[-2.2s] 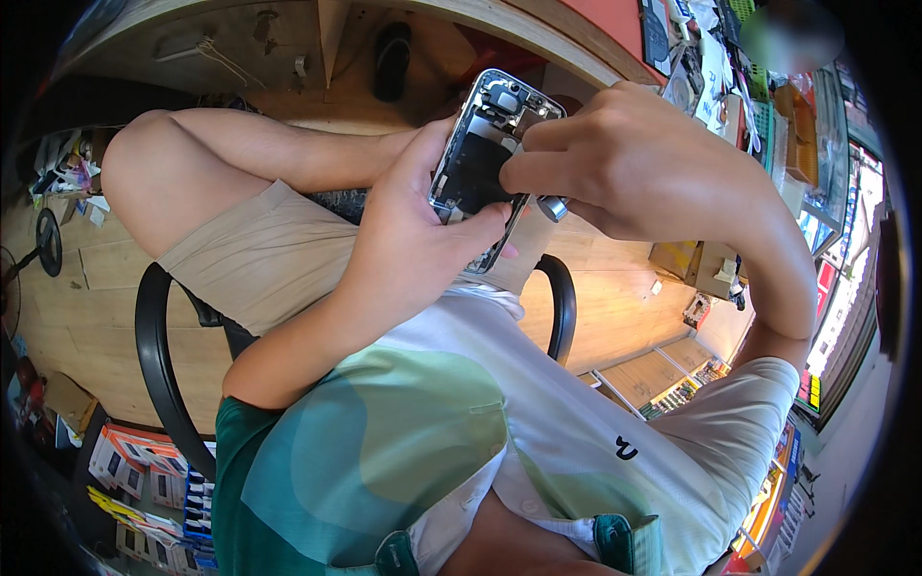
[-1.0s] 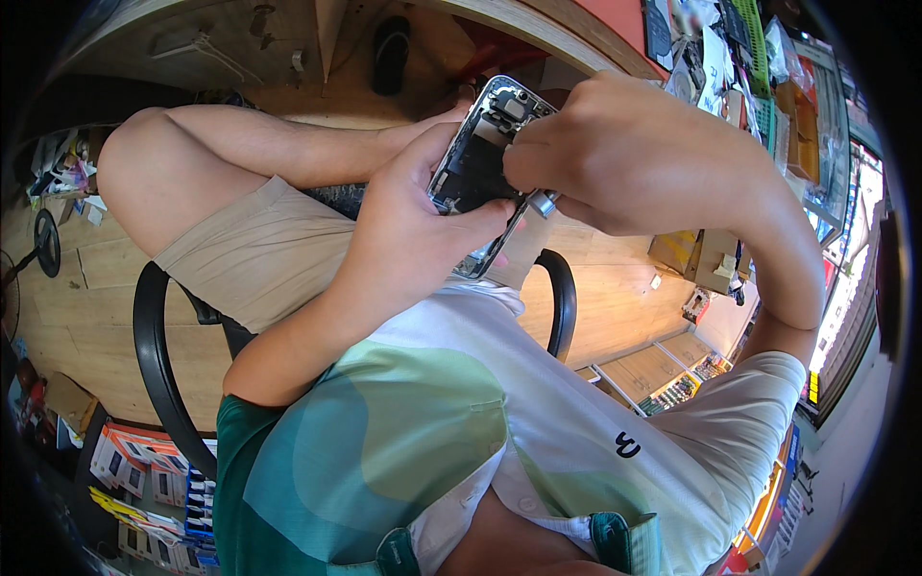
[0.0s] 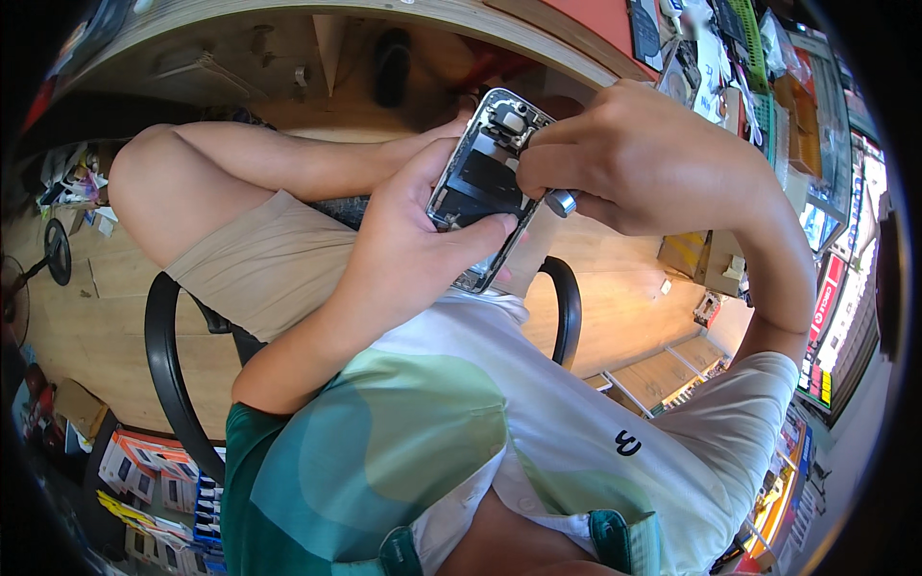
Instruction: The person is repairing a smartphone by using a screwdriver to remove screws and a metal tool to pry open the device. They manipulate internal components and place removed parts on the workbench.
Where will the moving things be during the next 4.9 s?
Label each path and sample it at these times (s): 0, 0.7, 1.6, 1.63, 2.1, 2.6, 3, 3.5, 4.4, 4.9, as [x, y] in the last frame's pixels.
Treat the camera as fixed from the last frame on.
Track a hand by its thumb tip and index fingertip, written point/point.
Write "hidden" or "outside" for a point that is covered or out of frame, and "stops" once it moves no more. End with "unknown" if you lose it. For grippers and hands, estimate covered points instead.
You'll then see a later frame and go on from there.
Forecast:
opened smartphone chassis: [487, 187] [492, 189] [497, 203] [497, 203] [494, 204] [505, 239] [507, 239] [506, 236] [503, 247] [502, 239]
gray precision screwdriver: [563, 200] [572, 203] [558, 266] [557, 266] [578, 230] [598, 191] [579, 180] [574, 175] [581, 203] [580, 195]
left hand: [510, 220]/[502, 163] [471, 175]/[502, 159] [452, 181]/[483, 154] [452, 182]/[483, 154] [451, 180]/[481, 152] [467, 225]/[488, 201] [478, 238]/[483, 215] [483, 236]/[485, 209] [472, 228]/[471, 215] [467, 213]/[464, 201]
right hand: [577, 199]/[566, 182] [576, 188]/[579, 174] [558, 249]/[498, 163] [556, 250]/[498, 162] [536, 267]/[503, 166] [543, 221]/[539, 132] [524, 220]/[541, 171] [531, 210]/[544, 170] [530, 214]/[526, 187] [531, 210]/[527, 179]

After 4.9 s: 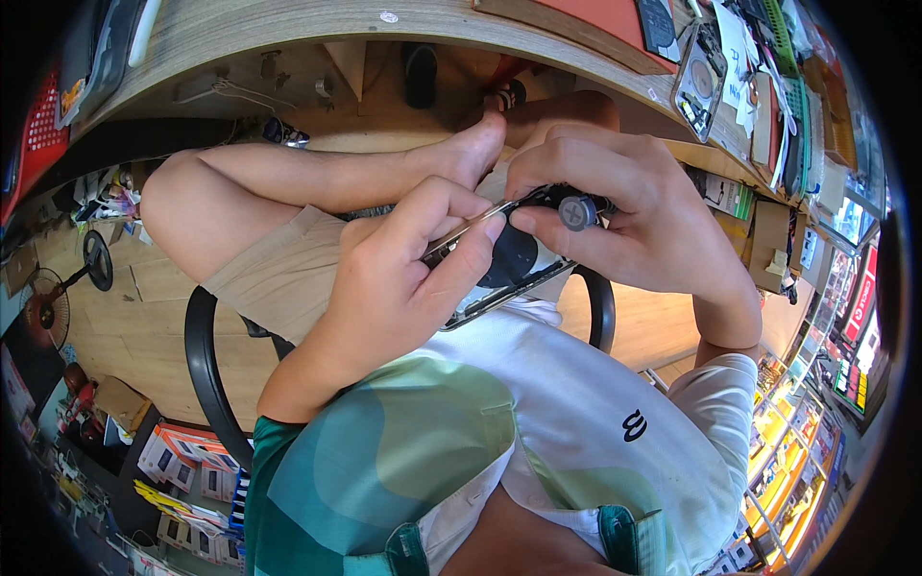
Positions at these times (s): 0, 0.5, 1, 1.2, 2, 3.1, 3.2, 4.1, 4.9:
opened smartphone chassis: [511, 256] [504, 251] [511, 166] [510, 119] [501, 62] [502, 64] [502, 64] [503, 53] [504, 54]
gray precision screwdriver: [589, 209] [579, 212] [784, 81] [766, 57] outside outside stops
left hand: [478, 229]/[475, 217] [478, 231]/[469, 219] [467, 120]/[472, 121] [464, 70]/[469, 72] [444, 12]/[461, 20] [433, 14]/[465, 26] [432, 13]/[465, 25] [436, 4]/[468, 18] [434, 2]/[466, 19]
right hand: [539, 225]/[532, 196] [533, 222]/[524, 174] unknown

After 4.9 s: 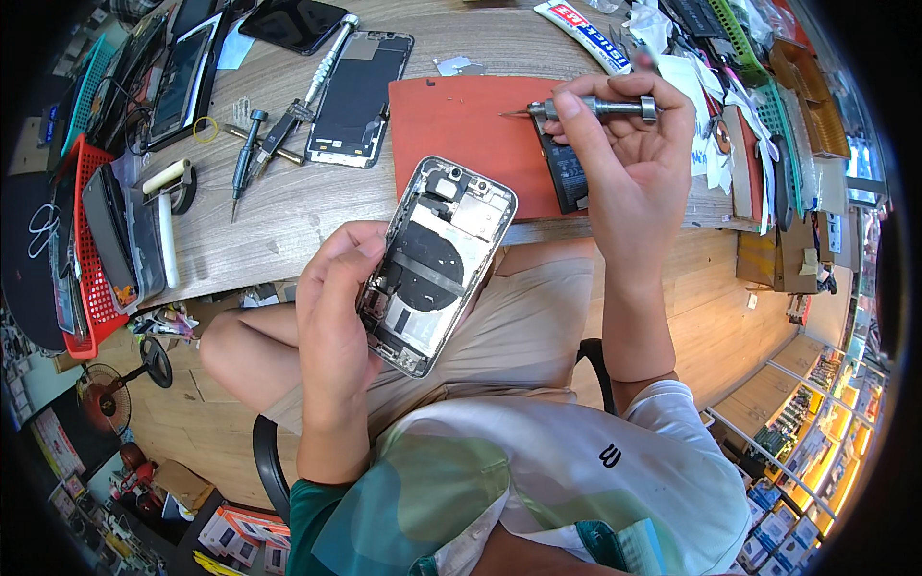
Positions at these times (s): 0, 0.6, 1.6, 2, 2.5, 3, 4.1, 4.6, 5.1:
gray precision screwdriver: [582, 109] [578, 111] [580, 120] [580, 119] [579, 120] [575, 118] [566, 202] [521, 236] [500, 241]
right hand: [565, 103]/[615, 78] [560, 107]/[610, 84] [570, 126]/[616, 106] [568, 124]/[615, 105] [568, 124]/[613, 105] [564, 122]/[612, 103] [545, 230]/[622, 194] [498, 257]/[564, 228] [478, 258]/[536, 238]

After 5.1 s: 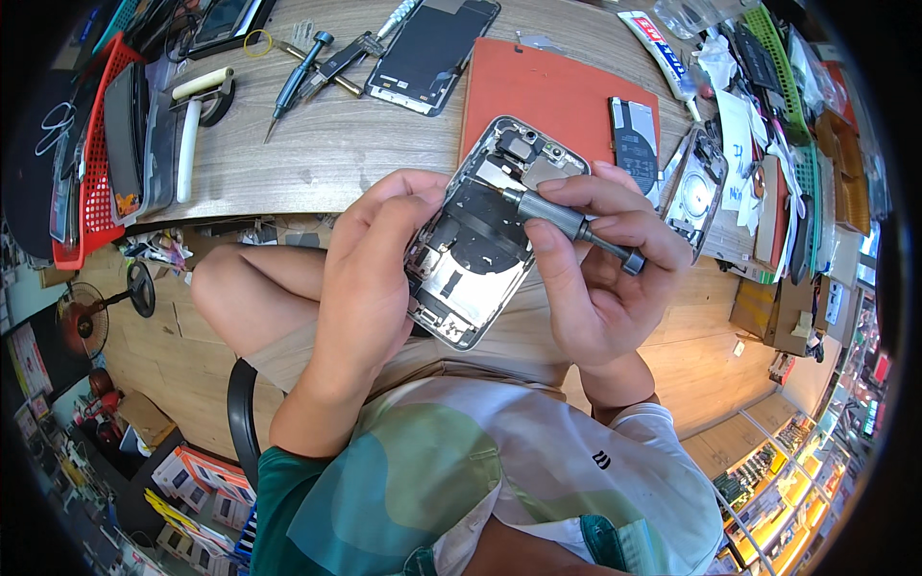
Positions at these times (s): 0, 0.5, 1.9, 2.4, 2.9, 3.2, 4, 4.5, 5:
gray precision screwdriver: [562, 219] [557, 217] [549, 217] [547, 218] stops
right hand: [530, 232]/[602, 223] [523, 228]/[590, 218] [517, 226]/[571, 217] [514, 226]/[564, 217] [513, 229]/[562, 216] [518, 227]/[567, 215] [519, 224]/[563, 207] [517, 224]/[561, 209] [520, 224]/[565, 202]

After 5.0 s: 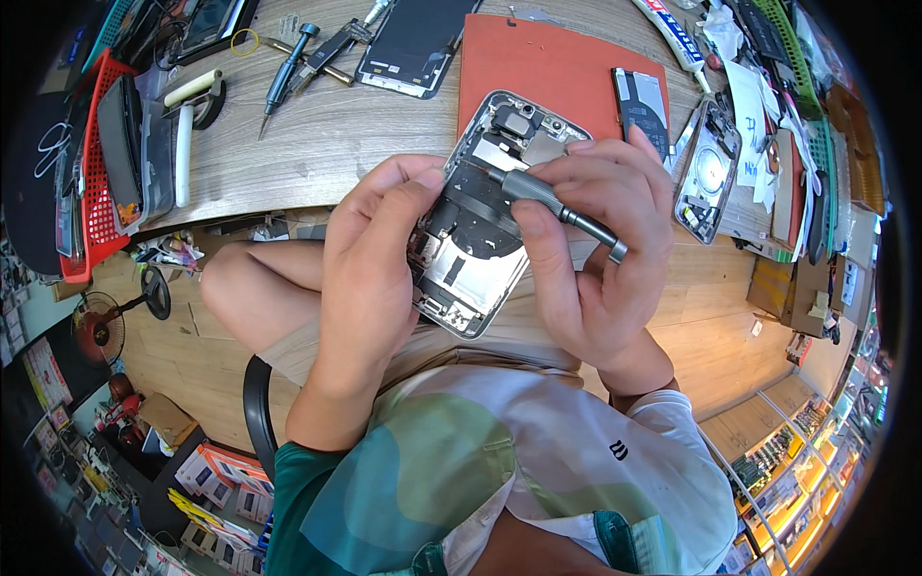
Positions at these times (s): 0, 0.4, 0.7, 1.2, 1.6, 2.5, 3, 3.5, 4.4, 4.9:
right hand: [525, 206]/[570, 180] [521, 220]/[560, 183] [518, 219]/[555, 186] [557, 220]/[568, 172] [556, 217]/[559, 176] [541, 221]/[550, 177] [542, 213]/[559, 175] [539, 212]/[559, 174] [536, 213]/[558, 175] [536, 217]/[557, 187]

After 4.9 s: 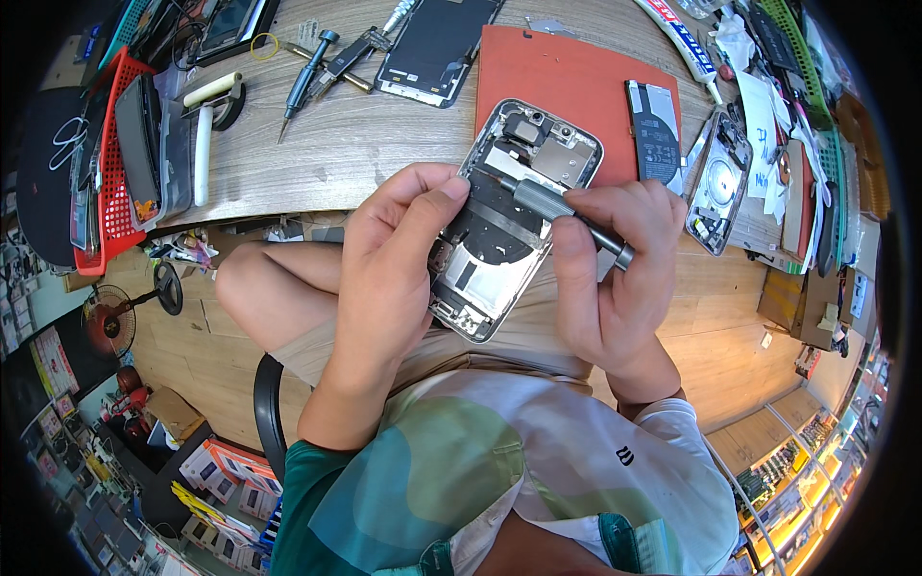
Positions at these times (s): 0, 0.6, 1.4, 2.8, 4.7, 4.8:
opened smartphone chassis: [509, 219] [509, 219] hidden [511, 220] [489, 225] [492, 223]
gray precision screwdriver: [555, 209] [556, 210] [553, 211] [587, 215] [718, 167] [714, 161]
right hand: [549, 226]/[569, 198] [558, 230]/[572, 202] [554, 232]/[567, 201] [588, 242]/[599, 213] [727, 166]/[705, 130] [727, 167]/[705, 133]

